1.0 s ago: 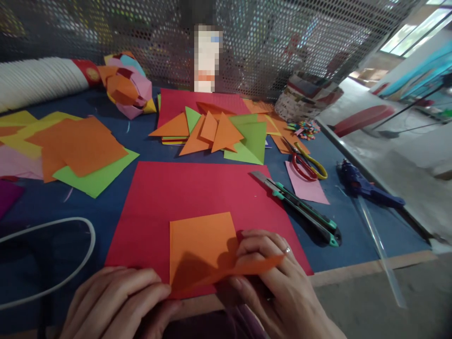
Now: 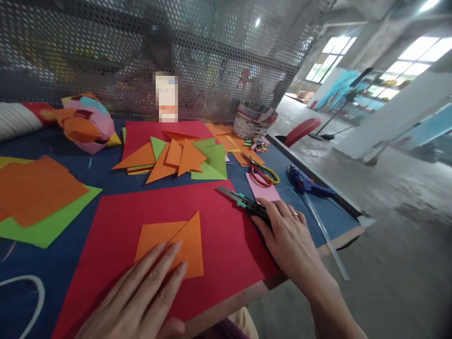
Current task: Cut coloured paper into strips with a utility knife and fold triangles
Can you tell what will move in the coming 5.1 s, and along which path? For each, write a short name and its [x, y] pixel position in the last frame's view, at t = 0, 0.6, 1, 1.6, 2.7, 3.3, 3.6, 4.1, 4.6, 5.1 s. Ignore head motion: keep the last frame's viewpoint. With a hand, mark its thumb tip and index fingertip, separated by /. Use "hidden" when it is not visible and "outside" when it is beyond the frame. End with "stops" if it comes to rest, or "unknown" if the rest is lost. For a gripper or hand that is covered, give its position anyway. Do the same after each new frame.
green and black utility knife: [251, 206] [247, 265] [252, 289] outside outside outside outside outside outside outside
folded orange paper triangle: [182, 252] [185, 260] [181, 268] [178, 270] hidden [173, 267] [170, 273] [169, 280] [167, 284] [168, 284]
left hand: [176, 317]/[182, 270] [180, 299]/[186, 258] [178, 285]/[185, 252] [178, 270]/[206, 253] unknown
right hand: [256, 213]/[256, 201] [255, 271]/[239, 248] [264, 288]/[247, 264] [267, 326]/[251, 298] outside/[239, 331] outside/[233, 326] outside/[236, 333] outside/[237, 321] outside/[235, 333] outside/[225, 337]

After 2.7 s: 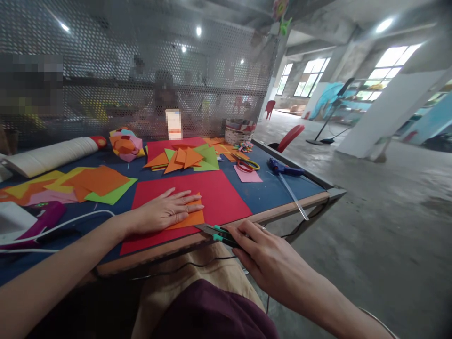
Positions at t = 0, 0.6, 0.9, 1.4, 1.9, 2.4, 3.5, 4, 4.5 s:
green and black utility knife: [222, 235] [219, 237] [219, 237] [220, 235] [219, 240] [214, 241] [202, 248] [201, 252] [199, 253]
right hand: [235, 247]/[224, 237] [232, 249]/[221, 233] [231, 249]/[222, 235] [233, 246]/[223, 230] [234, 251]/[221, 235] [228, 253]/[215, 236] [216, 260]/[205, 244] [215, 265]/[203, 247] [215, 266]/[204, 247]

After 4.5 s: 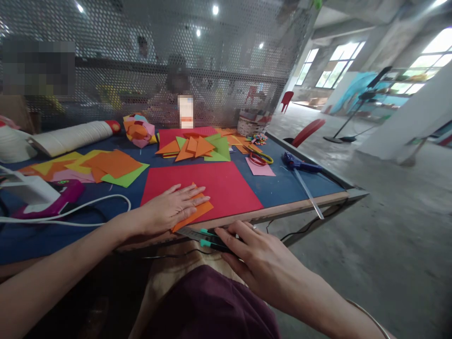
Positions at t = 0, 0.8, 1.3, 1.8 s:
green and black utility knife: [210, 239] [208, 244] [254, 194] [260, 174]
left hand: [198, 209]/[209, 200] [198, 209]/[209, 199] [196, 202]/[197, 183] [190, 212]/[179, 188]
right hand: [224, 253]/[213, 234] [223, 255]/[212, 238] [261, 203]/[251, 189] [216, 186]/[207, 185]

